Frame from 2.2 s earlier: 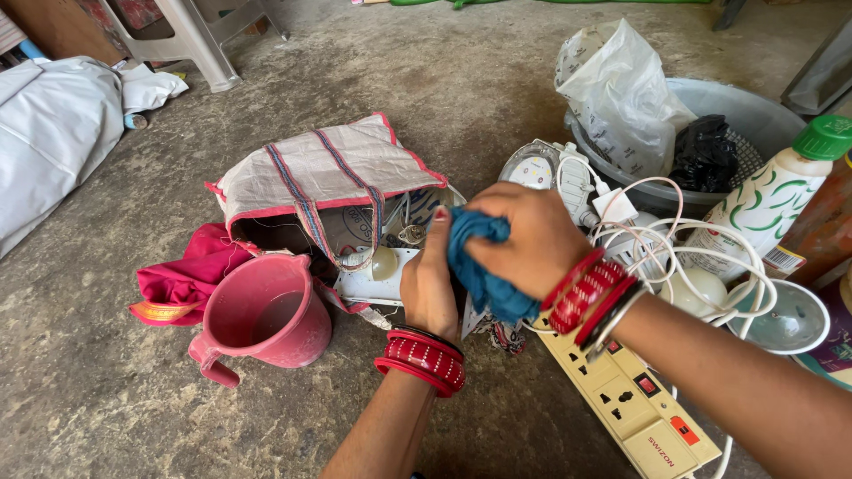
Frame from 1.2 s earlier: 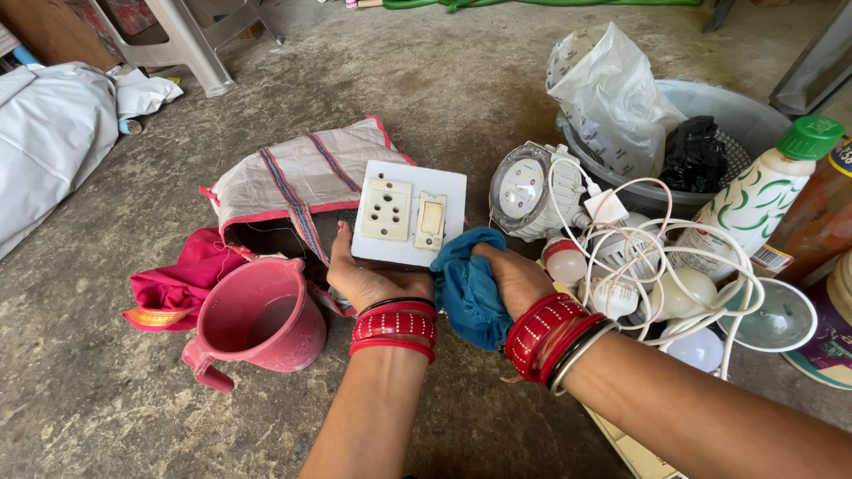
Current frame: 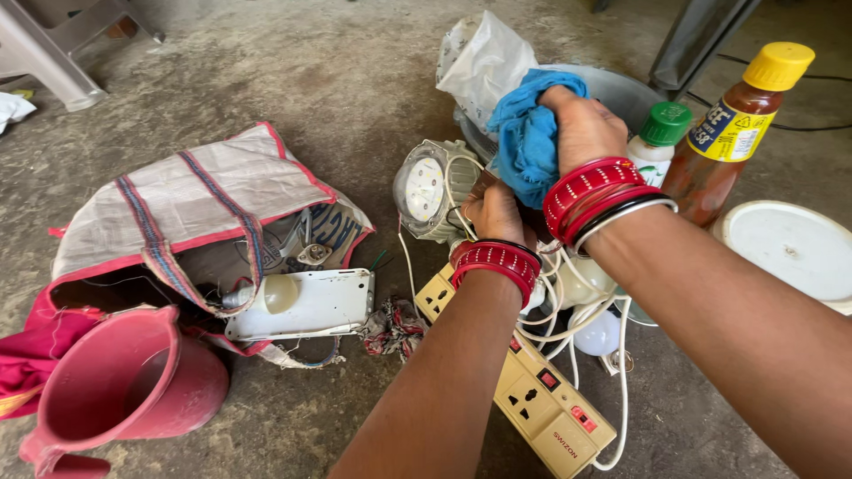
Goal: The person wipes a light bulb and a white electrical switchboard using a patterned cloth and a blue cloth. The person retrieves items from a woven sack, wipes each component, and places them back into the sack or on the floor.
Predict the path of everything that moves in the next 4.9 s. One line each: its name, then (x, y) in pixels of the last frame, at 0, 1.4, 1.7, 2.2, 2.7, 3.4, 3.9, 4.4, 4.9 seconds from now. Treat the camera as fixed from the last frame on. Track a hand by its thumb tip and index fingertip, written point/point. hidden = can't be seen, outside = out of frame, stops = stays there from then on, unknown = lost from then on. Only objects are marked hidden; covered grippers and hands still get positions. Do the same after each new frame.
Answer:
blue cloth: (530, 136) (383, 211) (366, 224) (361, 250) stops
small cream bulb holder: (314, 254) (314, 254) (314, 254) (314, 254) (326, 262) (344, 275) (325, 310) (287, 341) (277, 344)
dark patterned cloth: (394, 330) (394, 330) (394, 330) (394, 330) (394, 330) (394, 330) (394, 330) (391, 341) (385, 262)
left hand: (511, 166)/(500, 161) (347, 291)/(354, 279) (293, 323)/(294, 305) (290, 331)/(287, 308) (315, 341)/(312, 323) (313, 314)/(320, 300) (318, 318)/(312, 302) (259, 341)/(293, 301) (255, 329)/(286, 314)
right hand: (548, 88)/(543, 100) (396, 185)/(407, 173) (388, 259)/(390, 200) (352, 265)/(357, 255) (322, 283)/(319, 262) (357, 267)/(344, 258) (372, 326)/(370, 301) (433, 362)/(385, 328) (369, 287)/(388, 255)

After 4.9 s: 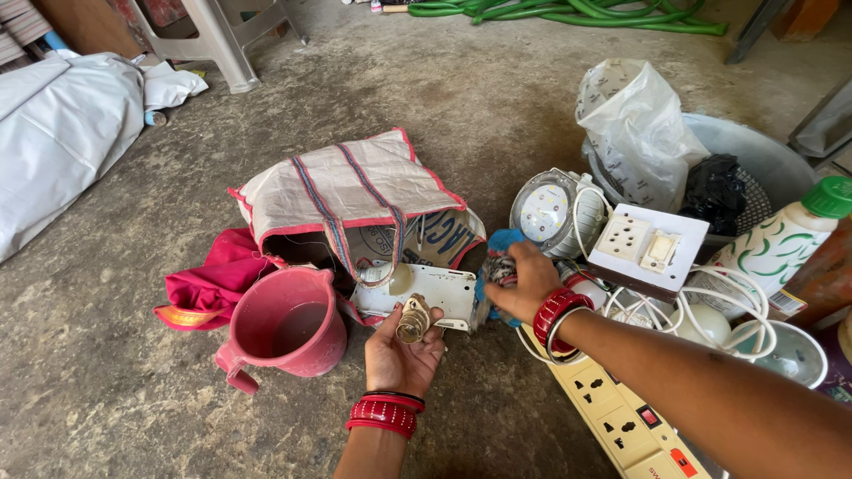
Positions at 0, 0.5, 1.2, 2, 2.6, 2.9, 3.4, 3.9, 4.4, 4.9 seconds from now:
small cream bulb holder: (414, 321) (448, 301) (450, 286) (435, 289) (459, 289) (452, 289) (453, 284) (455, 283) (458, 264) (443, 275)
dark patterned cloth: (501, 270) (499, 273) (492, 289) (481, 258) (478, 251) (476, 261) (472, 262) (471, 255) (479, 250) (483, 271)
left hand: (397, 304)/(421, 297) (426, 301)/(429, 289) (452, 295)/(440, 271) (414, 292)/(418, 282) (445, 295)/(443, 270) (448, 299)/(441, 271) (446, 293)/(444, 273) (445, 291)/(443, 272) (450, 274)/(450, 253) (422, 285)/(431, 266)
right hand: (488, 288)/(506, 264) (464, 297)/(475, 287) (464, 285)/(465, 275) (472, 260)/(466, 247) (469, 257)/(462, 250) (454, 266)/(454, 263) (467, 267)/(465, 267) (459, 264)/(457, 263) (472, 253)/(471, 243) (466, 244)/(468, 235)

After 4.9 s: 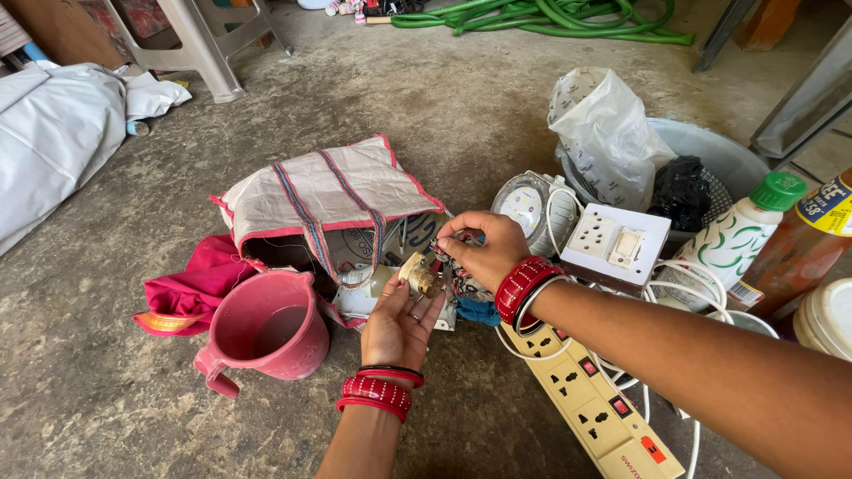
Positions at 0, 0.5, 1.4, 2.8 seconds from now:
small cream bulb holder: (421, 274) (412, 280) (384, 281) (236, 308)
left hand: (401, 285)/(410, 267) (412, 288)/(413, 267) (372, 284)/(379, 269) (235, 313)/(223, 300)
right hand: (442, 244)/(444, 236) (420, 284)/(418, 275) (430, 250)/(432, 246) (294, 328)/(299, 320)

